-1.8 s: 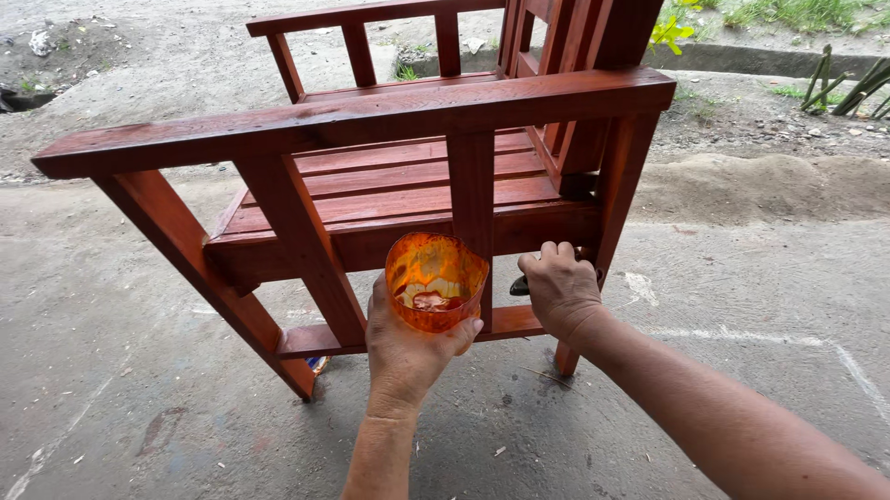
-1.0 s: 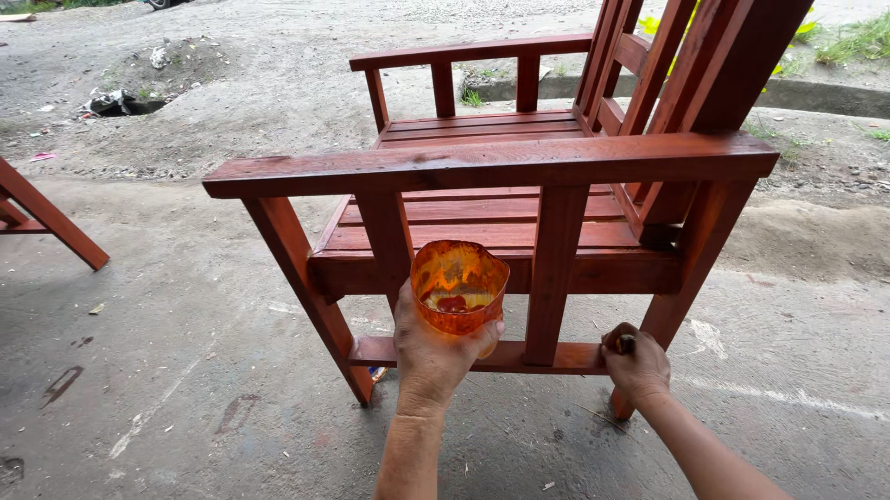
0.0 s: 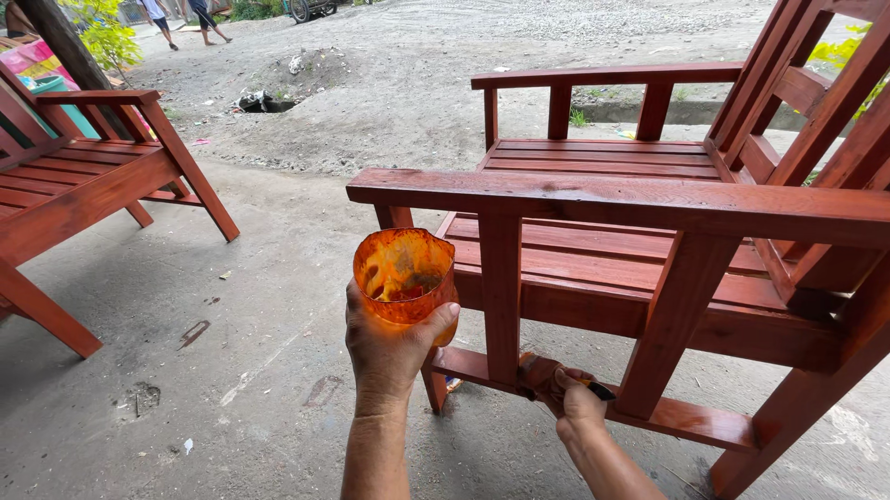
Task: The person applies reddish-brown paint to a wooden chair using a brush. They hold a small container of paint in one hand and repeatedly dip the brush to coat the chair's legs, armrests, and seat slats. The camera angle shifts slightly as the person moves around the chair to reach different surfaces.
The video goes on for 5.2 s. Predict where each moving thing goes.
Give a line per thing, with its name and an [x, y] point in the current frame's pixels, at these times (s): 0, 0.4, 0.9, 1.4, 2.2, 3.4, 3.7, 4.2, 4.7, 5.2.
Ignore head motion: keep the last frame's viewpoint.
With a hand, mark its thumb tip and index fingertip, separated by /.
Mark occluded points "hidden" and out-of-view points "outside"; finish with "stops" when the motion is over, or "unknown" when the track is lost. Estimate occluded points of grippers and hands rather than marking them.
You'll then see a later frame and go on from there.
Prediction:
orange paint-stained plastic cup: [405, 278] [403, 300] [403, 295] [423, 293] [401, 295] [370, 301] [387, 298] [350, 296] [328, 299] [303, 301]
paintbrush with yellow and black handle: [559, 382] [556, 319] [586, 279] [514, 283] [494, 404] [346, 203] [440, 218] [587, 267] [376, 270] [350, 265]
left hand: [454, 304]/[384, 267] [450, 331]/[376, 287] [450, 328]/[380, 285] [470, 321]/[394, 282] [443, 322]/[369, 290] [412, 318]/[346, 295] [429, 322]/[365, 286] [392, 317]/[320, 298] [373, 313]/[302, 300] [346, 314]/[275, 306]
right hand: [555, 362]/[564, 364] [547, 310]/[555, 310] [601, 280]/[616, 278] [502, 309]/[502, 314] [490, 419]/[487, 424] [336, 210]/[343, 205] [432, 228]/[441, 227] [573, 273]/[587, 282] [371, 289]/[371, 287] [350, 296]/[349, 297]

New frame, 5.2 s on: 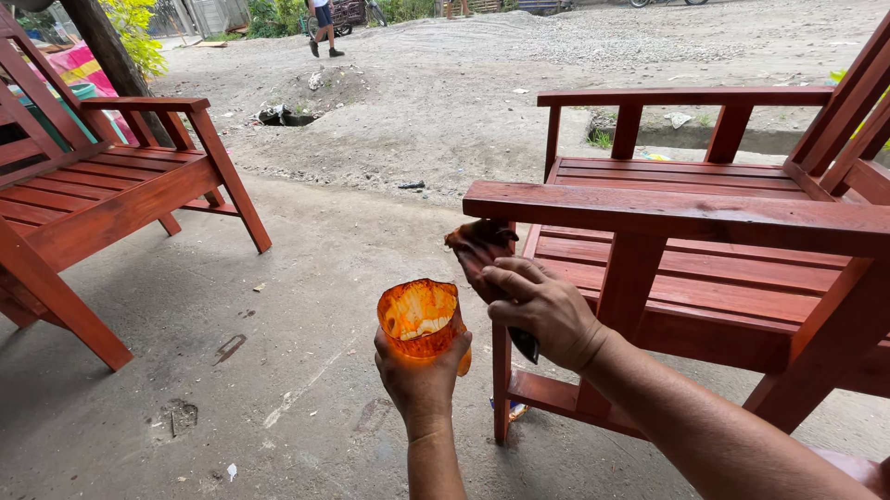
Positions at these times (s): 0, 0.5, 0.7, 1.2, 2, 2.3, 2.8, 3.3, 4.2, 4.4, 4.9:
orange paint-stained plastic cup: [420, 319] [418, 315] [440, 315] [433, 326] [443, 323] [447, 323] [454, 323] [446, 325] [444, 328] [433, 329] [430, 330]
paintbrush with yellow and black handle: [495, 282] [533, 297] [523, 349] [514, 424] [533, 332] [548, 306] [552, 351] [564, 275] [555, 379] [528, 378] [543, 376]
left hand: [471, 335]/[386, 324] [468, 333]/[380, 317] [485, 337]/[406, 314] [474, 347]/[405, 324] [483, 345]/[419, 322] [489, 344]/[424, 319] [493, 344]/[430, 319] [488, 347]/[422, 320] [482, 348]/[422, 323] [472, 347]/[410, 326] [468, 348]/[408, 325]
right hand: [496, 316]/[495, 318] [526, 321]/[523, 322] [518, 379]/[518, 375] [514, 446]/[512, 442] [521, 330]/[522, 327] [536, 308]/[544, 306] [539, 351]/[546, 355] [554, 270]/[570, 272] [548, 378]/[559, 383] [518, 365]/[527, 367] [530, 372]/[541, 378]

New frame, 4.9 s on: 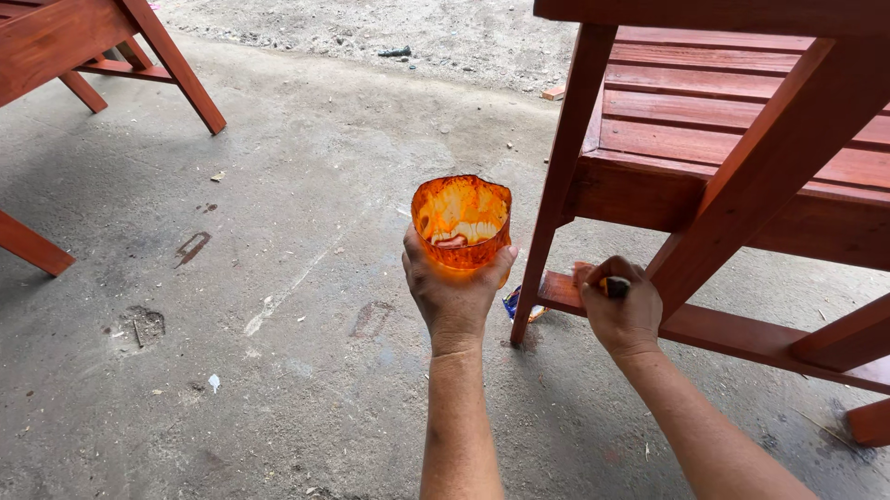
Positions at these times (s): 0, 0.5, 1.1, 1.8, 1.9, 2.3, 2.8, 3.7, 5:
orange paint-stained plastic cup: [460, 225] [469, 227] [446, 223] [467, 222] [471, 221] [511, 157] outside hidden hidden
paintbrush with yellow and black handle: [598, 282] [537, 347] [536, 306] [645, 147] [648, 161] outside outside outside outside
left hand: [516, 250]/[428, 219] [518, 251]/[442, 220] [500, 244]/[414, 220] [528, 245]/[427, 220] [531, 244]/[426, 218] [597, 192]/[455, 161] outside unknown
right hand: [581, 277]/[594, 284] [538, 367]/[537, 363] [547, 325]/[541, 322] [639, 208]/[639, 206] [636, 223]/[631, 221] [723, 23]/outside outside outside outside

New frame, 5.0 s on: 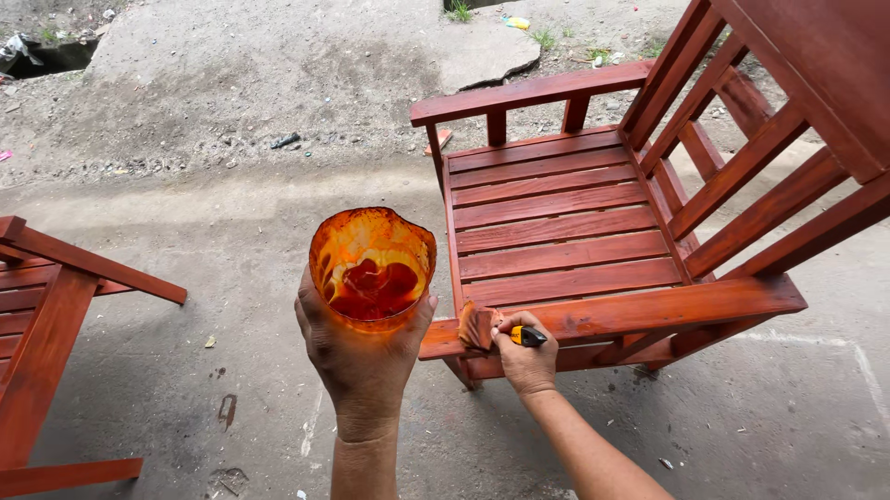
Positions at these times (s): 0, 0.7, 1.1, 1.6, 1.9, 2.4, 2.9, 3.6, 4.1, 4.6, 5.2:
orange paint-stained plastic cup: [371, 268] [852, 164] [847, 94] outside outside outside outside outside outside [859, 251] [878, 244]
paintbrush with yellow and black handle: [496, 331] [823, 294] [861, 302] [830, 295] outside outside outside outside outside outside outside
left hand: [429, 298]/[325, 259] outside/[809, 147] [882, 145]/[817, 75] outside outside outside outside outside outside outside/[831, 229] outside/[844, 225]
right hand: [493, 324]/[501, 327] [817, 289]/[830, 290] [860, 319]/[868, 317] [835, 310]/[837, 306] outside outside outside outside outside outside outside

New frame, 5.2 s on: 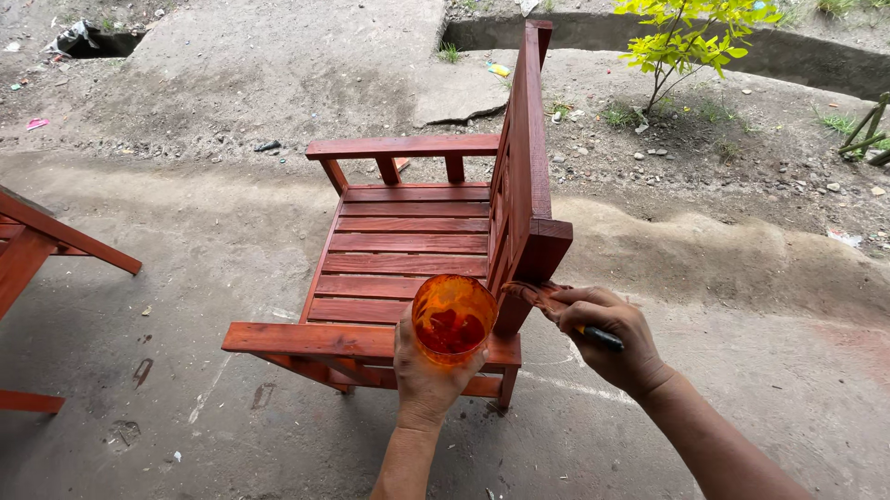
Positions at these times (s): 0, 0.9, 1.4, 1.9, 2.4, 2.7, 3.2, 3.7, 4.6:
orange paint-stained plastic cup: [453, 319] [439, 340] [469, 317] [463, 326] [449, 329] [425, 341] [319, 333] [152, 345] [164, 330]
paintbrush with yellow and black handle: [560, 312] [529, 340] [582, 287] [585, 240] [568, 324] [536, 345] [522, 349] [335, 338] [319, 348]
left hand: [488, 349]/[427, 301] [476, 368]/[415, 323] [510, 348]/[436, 299] [509, 354]/[429, 309] [490, 360]/[415, 322] [464, 369]/[392, 334] [353, 361]/[288, 326] [188, 367]/[115, 339] [200, 350]/[130, 322]
right hand: [558, 323]/[563, 329] [532, 349]/[529, 354] [576, 305]/[582, 309] [586, 256]/[594, 264] [559, 329]/[567, 328] [529, 331]/[546, 329] [512, 341]/[511, 339] [325, 337]/[328, 335] [318, 347]/[322, 343]

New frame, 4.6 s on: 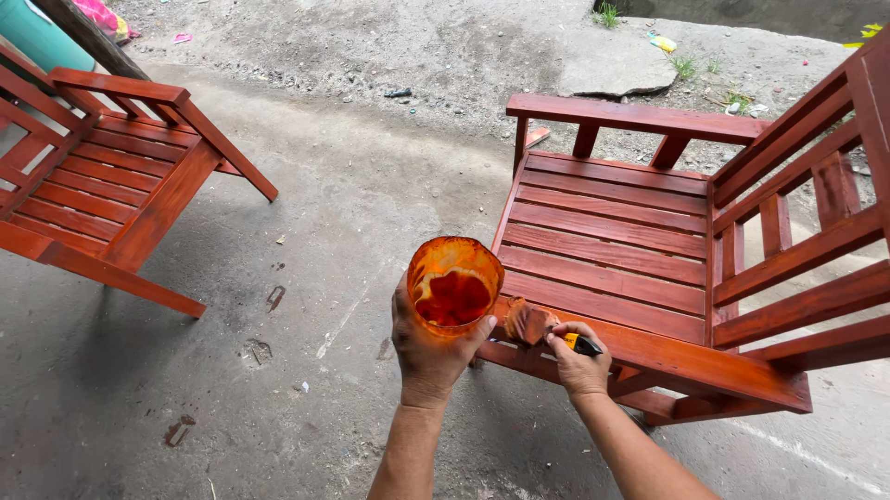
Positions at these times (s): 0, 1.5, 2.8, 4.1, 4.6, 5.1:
orange paint-stained plastic cup: [453, 286] outside outside outside outside outside
paintbrush with yellow and black handle: [549, 332] outside outside outside outside outside
left hand: [490, 318]/[418, 270] outside/[875, 225] outside outside outside outside
right hand: [547, 331]/[554, 328] outside outside outside outside outside

